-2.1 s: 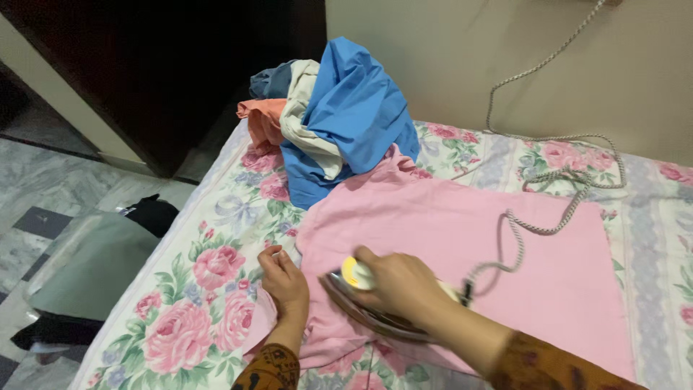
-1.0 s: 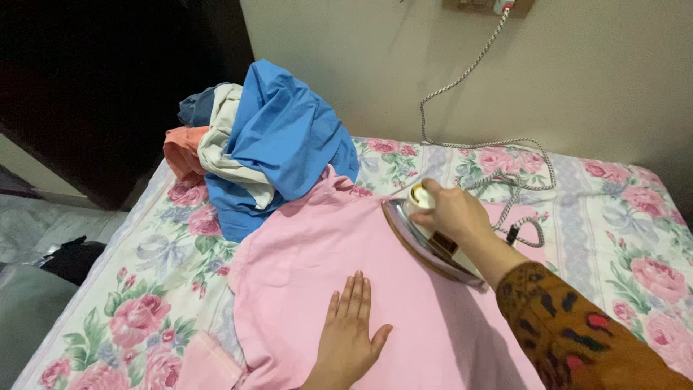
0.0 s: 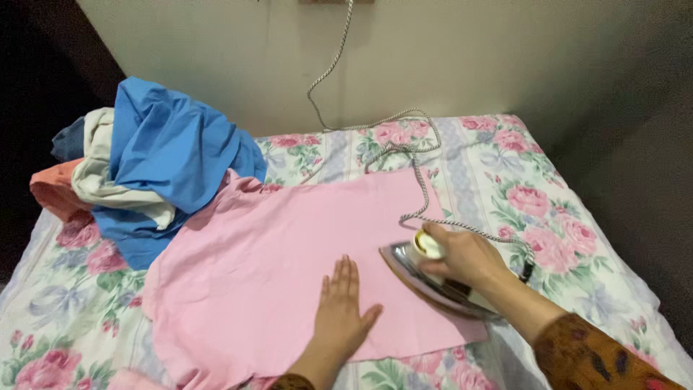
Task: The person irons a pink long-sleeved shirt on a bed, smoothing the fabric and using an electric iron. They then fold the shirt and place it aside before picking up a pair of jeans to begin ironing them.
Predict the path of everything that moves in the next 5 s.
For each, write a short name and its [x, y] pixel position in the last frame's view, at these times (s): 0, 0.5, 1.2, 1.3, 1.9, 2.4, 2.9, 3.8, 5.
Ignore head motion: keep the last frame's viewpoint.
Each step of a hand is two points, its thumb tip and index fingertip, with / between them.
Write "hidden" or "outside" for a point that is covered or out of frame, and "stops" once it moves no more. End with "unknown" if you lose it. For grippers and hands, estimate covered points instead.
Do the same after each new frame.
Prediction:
white electric iron: [446, 280] [440, 191] [542, 190] [552, 197] [548, 208] stops
pink long-sleeved shirt: [303, 271] [303, 271] [303, 271] [303, 271] [303, 271] [330, 268] [388, 292] [375, 292] [388, 281]
left hand: [378, 306]/[348, 262] [396, 306]/[362, 262] [400, 308]/[368, 260] [404, 311]/[370, 260] [261, 370]/[282, 319] [232, 352]/[238, 324] outside/[307, 366] [251, 215]/[233, 213] [261, 193]/[255, 194]
right hand: [421, 271]/[424, 228] [418, 171]/[431, 148] [566, 191]/[603, 180] [575, 202]/[614, 191] [485, 240]/[502, 241] [444, 258]/[463, 234] [515, 280]/[511, 272] [410, 205]/[414, 198] [408, 207]/[412, 199]

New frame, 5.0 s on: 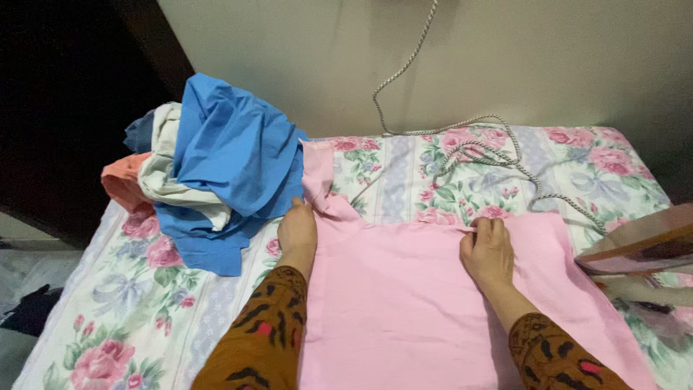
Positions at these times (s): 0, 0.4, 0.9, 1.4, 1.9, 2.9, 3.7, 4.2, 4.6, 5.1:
white electric iron: [652, 258] [652, 258] [652, 258] [652, 258] [603, 235] [423, 255] [448, 324] [478, 377] [428, 299] [350, 275]
pink long-sleeved shirt: [439, 314] [426, 318] [434, 327] stops
left hand: [309, 202]/[302, 202] [351, 254]/[354, 224] [374, 287]/[359, 246] outside/[457, 348] [351, 342]/[323, 287] [388, 372]/[375, 346] [296, 328]/[265, 306] [275, 301]/[263, 294] [298, 256]/[286, 255] [254, 252]/[250, 254]
right hand: [471, 234]/[477, 226] [479, 234]/[480, 222] [500, 272]/[510, 250] [654, 319]/[689, 329] [589, 243]/[614, 230] [393, 255]/[423, 232] [432, 345]/[443, 301] outside/[469, 352] [397, 308]/[426, 276] [316, 285]/[340, 255]

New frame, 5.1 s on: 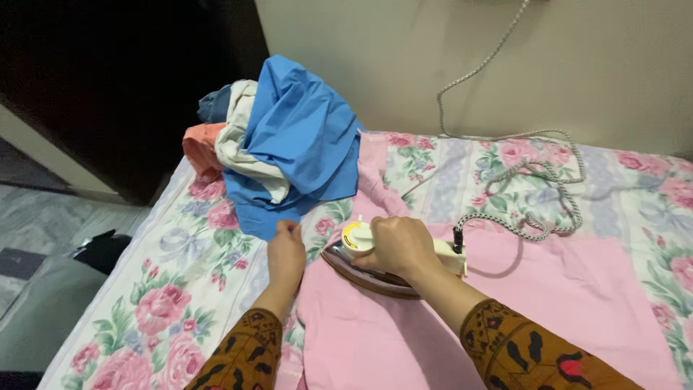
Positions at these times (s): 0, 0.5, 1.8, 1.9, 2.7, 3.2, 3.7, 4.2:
white electric iron: [388, 261] [362, 252] [374, 305] [364, 300] [422, 331] [368, 336] [423, 326] [385, 304]
left hand: [298, 226]/[293, 228] [317, 282]/[289, 290] [284, 290]/[284, 298] [279, 292]/[280, 305] [306, 318]/[296, 336] [263, 302]/[275, 317] [297, 310]/[286, 318] [310, 317]/[287, 313]
right hand: [357, 263]/[383, 240] [333, 256]/[359, 229] [337, 311]/[365, 284] [328, 302]/[357, 278] [392, 352]/[410, 310] [336, 353]/[360, 318] [387, 332]/[413, 302] [349, 306]/[378, 278]

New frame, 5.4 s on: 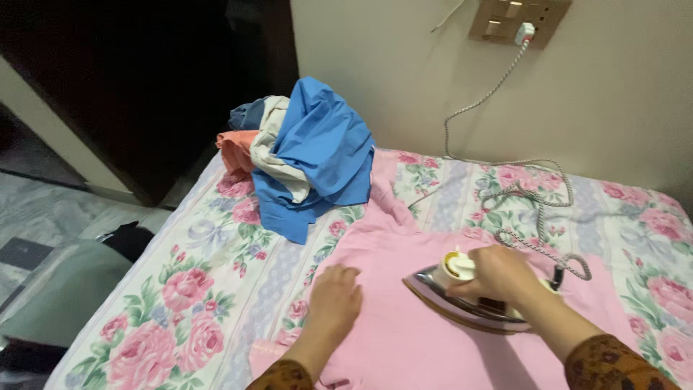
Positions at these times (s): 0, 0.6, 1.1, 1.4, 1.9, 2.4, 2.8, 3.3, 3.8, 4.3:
white electric iron: [476, 295] [438, 252] [401, 243] [449, 276] [544, 315] [480, 250] [530, 309] [608, 330] [611, 339] [626, 344]
left hand: [360, 288]/[356, 272] [388, 292]/[371, 252] [355, 282]/[353, 267] [352, 280]/[353, 265] [434, 293]/[412, 254] [434, 292]/[411, 251] [428, 288]/[407, 248] [487, 305]/[483, 269] [525, 226]/[510, 230] [561, 260]/[557, 219]
right hand: [451, 294]/[476, 274] [408, 251]/[438, 233] [374, 243]/[399, 225] [428, 278]/[448, 253] [506, 303]/[545, 290] [448, 241]/[477, 231] [501, 304]/[531, 288] [564, 308]/[609, 306] [574, 326]/[600, 315] [581, 322]/[605, 320]

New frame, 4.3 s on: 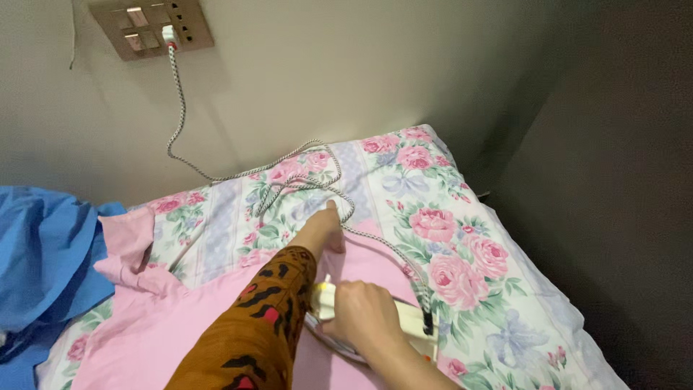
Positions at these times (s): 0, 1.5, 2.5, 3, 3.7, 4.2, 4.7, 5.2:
white electric iron: [368, 323] [370, 338] outside outside outside outside outside [380, 378]
left hand: [343, 242]/[330, 202] [251, 339]/[242, 314] [258, 362]/[253, 325] outside/[210, 371] outside outside outside/[178, 366] [238, 389]/[201, 348]
right hand: [326, 325]/[349, 307] [338, 357]/[359, 312] outside/[378, 377] outside/[370, 379] outside outside outside [346, 389]/[378, 343]

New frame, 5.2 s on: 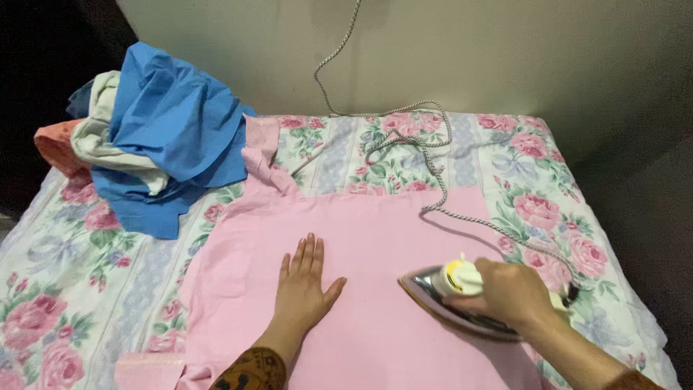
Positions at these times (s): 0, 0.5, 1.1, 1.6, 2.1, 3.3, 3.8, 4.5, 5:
white electric iron: [479, 301] [457, 207] [318, 232] [260, 241] [261, 307] [500, 173] [551, 170] [590, 210] [527, 227]
left hand: [342, 280]/[317, 240] [344, 282]/[322, 236] [272, 291]/[225, 257] [215, 306]/[180, 273] [190, 288]/[164, 267] [412, 309]/[389, 262] [413, 309]/[392, 262] [397, 320]/[387, 278] [230, 335]/[188, 309]
right hand: [447, 301]/[480, 276] [422, 207]/[454, 192] [295, 245]/[315, 215] [240, 241]/[267, 213] [240, 326]/[271, 292] [452, 162]/[480, 160] [527, 153]/[550, 156] [601, 214]/[625, 219] [342, 217]/[341, 208]

